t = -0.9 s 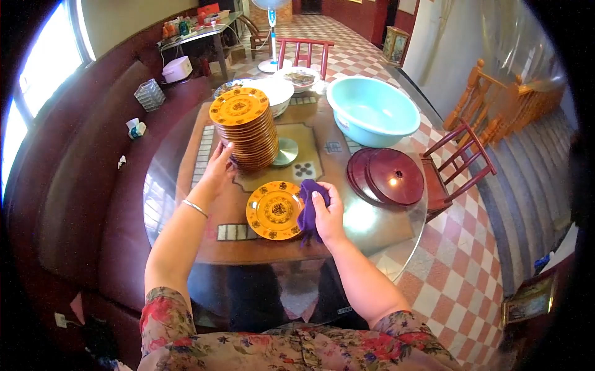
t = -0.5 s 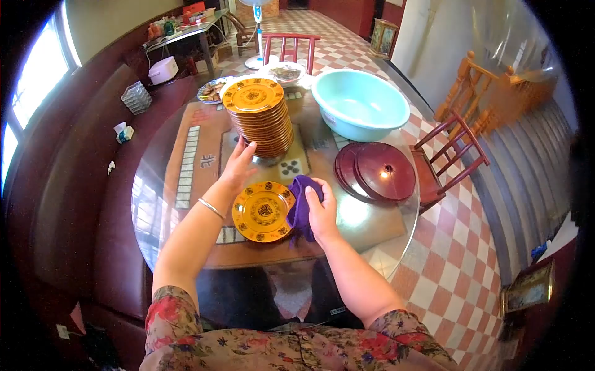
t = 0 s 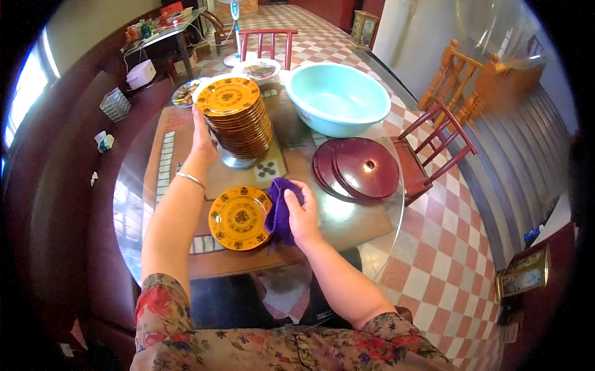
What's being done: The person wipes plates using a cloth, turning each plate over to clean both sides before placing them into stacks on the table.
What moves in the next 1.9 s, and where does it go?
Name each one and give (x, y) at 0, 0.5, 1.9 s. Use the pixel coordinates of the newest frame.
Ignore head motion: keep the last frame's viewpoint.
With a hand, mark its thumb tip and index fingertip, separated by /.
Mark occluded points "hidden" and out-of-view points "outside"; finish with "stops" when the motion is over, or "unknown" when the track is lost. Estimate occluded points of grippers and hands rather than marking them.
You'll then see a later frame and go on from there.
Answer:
purple cloth: (281, 208) (278, 210) (228, 224)
tall stack of amber patterned plates: (235, 118) (249, 113) (230, 126)
left hand: (194, 105)/(209, 104) (219, 100)/(214, 97) (237, 243)/(223, 203)
right hand: (287, 190)/(286, 183) (285, 190)/(284, 184) (235, 238)/(231, 226)

